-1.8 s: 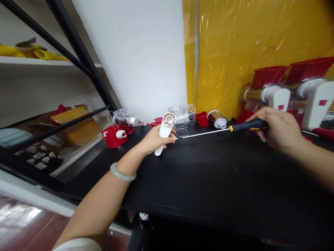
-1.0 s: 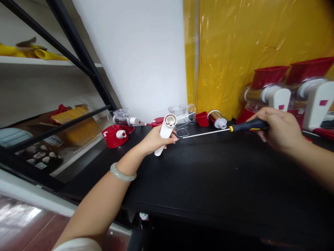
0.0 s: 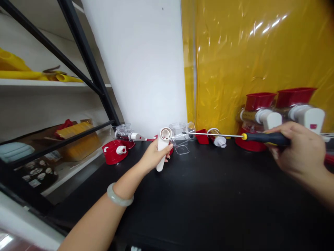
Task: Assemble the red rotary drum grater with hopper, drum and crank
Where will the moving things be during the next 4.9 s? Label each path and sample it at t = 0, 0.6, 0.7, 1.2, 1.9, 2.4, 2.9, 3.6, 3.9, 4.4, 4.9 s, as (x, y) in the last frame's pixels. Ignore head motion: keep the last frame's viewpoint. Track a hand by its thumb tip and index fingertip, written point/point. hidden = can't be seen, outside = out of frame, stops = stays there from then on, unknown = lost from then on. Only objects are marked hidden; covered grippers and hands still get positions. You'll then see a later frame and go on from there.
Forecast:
white crank with red grip: (163, 146) (167, 147) stops
black and yellow screwdriver: (245, 137) (237, 144) (236, 144) (235, 144) (235, 145) stops
right hand: (275, 133)/(270, 135) (274, 137)/(264, 141) (273, 137)/(263, 142) (276, 137)/(265, 142) (274, 137)/(263, 142) (275, 139)/(263, 143) (275, 139)/(263, 143) (278, 140)/(265, 144) stops

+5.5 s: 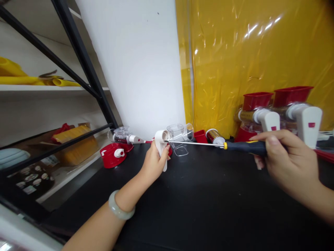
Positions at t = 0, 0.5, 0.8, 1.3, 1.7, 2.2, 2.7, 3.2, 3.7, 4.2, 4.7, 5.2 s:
white crank with red grip: (161, 145) (159, 144) (158, 145) (160, 145) (159, 145) (161, 146) (163, 147) (163, 148) (166, 150) stops
black and yellow screwdriver: (226, 146) (217, 143) (215, 144) (218, 140) (217, 141) (218, 144) (219, 144) (216, 142) (217, 143) (220, 146) (221, 145) (218, 144)
left hand: (169, 147)/(165, 145) (167, 146)/(162, 145) (165, 145)/(162, 144) (166, 146)/(163, 144) (166, 146)/(162, 144) (168, 148)/(164, 145) (169, 148)/(165, 148) (169, 150)/(167, 148) (171, 154)/(169, 152) (172, 156)/(170, 153) stops
right hand: (263, 138)/(252, 141) (246, 135)/(235, 136) (238, 144)/(238, 145) (246, 138)/(238, 133) (253, 137)/(239, 138) (244, 139)/(237, 138) (249, 139)/(243, 139) (249, 142)/(246, 131) (243, 145)/(247, 133) (245, 144)/(243, 140) (247, 142)/(246, 134) (249, 145)/(252, 131)

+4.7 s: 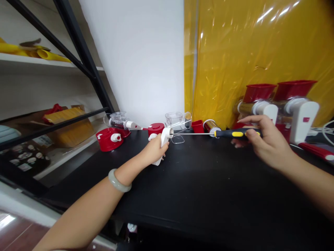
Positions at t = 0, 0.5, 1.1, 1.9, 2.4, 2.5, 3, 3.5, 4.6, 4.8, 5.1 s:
white crank with red grip: (164, 139) (164, 138) (164, 139) (164, 139) (164, 139) (164, 139) (164, 137) (163, 135) (160, 134) stops
left hand: (169, 143)/(166, 142) (168, 143)/(166, 142) (167, 143)/(165, 142) (166, 144)/(164, 144) (167, 144)/(165, 143) (166, 143)/(165, 143) (166, 143)/(163, 142) (164, 141)/(162, 140) (164, 138)/(163, 136) (163, 137)/(161, 135) (163, 136)/(160, 136)
right hand: (243, 131)/(243, 124) (244, 134)/(249, 121) (238, 133)/(236, 132) (233, 134)/(238, 138) (236, 133)/(239, 135) (235, 131)/(239, 136) (235, 132)/(236, 135) (236, 131)/(239, 139) (238, 134)/(239, 122) (234, 138)/(234, 130) (237, 131)/(236, 135)

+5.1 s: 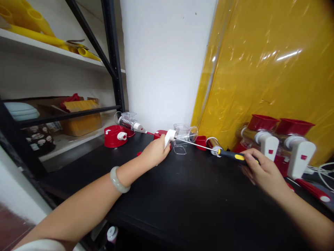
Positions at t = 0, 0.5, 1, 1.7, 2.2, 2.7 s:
black and yellow screwdriver: (220, 152) (221, 150) (218, 149) (218, 150) (243, 154) (241, 161)
left hand: (170, 145)/(167, 144) (171, 147)/(169, 145) (170, 143)/(168, 141) (171, 141)/(169, 139) (176, 144)/(175, 139) (177, 147)/(176, 141)
right hand: (243, 155)/(240, 158) (241, 159)/(240, 152) (244, 158)/(246, 148) (243, 155)/(241, 162) (289, 158)/(272, 159) (288, 166)/(271, 164)

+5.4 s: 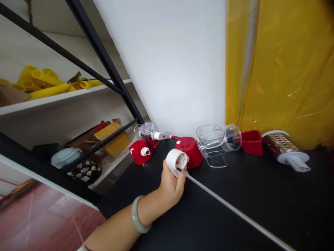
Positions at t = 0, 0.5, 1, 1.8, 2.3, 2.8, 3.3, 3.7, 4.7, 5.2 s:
white crank with red grip: hidden (176, 159) (171, 154) (176, 154) (172, 151) (174, 149) (177, 152) (177, 152) (181, 153) (156, 155)
black and yellow screwdriver: hidden hidden (265, 182) (277, 178) (266, 180) (266, 170) (264, 176) (263, 179) (263, 180) (260, 186)

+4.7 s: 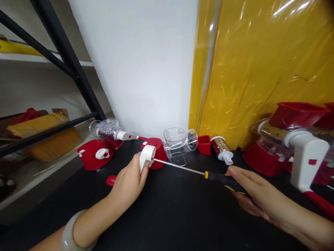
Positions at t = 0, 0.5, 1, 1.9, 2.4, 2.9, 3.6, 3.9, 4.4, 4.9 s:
white crank with red grip: (146, 157) (115, 158) (128, 163) (124, 143) (92, 178) outside (121, 180) (149, 184) (149, 185) (144, 197)
black and yellow screwdriver: (208, 175) (206, 180) (204, 185) (210, 191) hidden hidden hidden hidden hidden hidden
red grater base with white knob: (158, 152) (158, 152) (158, 152) (158, 152) (158, 152) (153, 157) (185, 206) (197, 208) (194, 211) (194, 211)
left hand: (147, 163)/(145, 157) (123, 158)/(126, 149) (133, 165)/(138, 155) (132, 148)/(130, 148) (101, 193)/(107, 174) outside (126, 191)/(121, 179) (149, 193)/(145, 183) (151, 194)/(149, 181) (150, 204)/(145, 175)

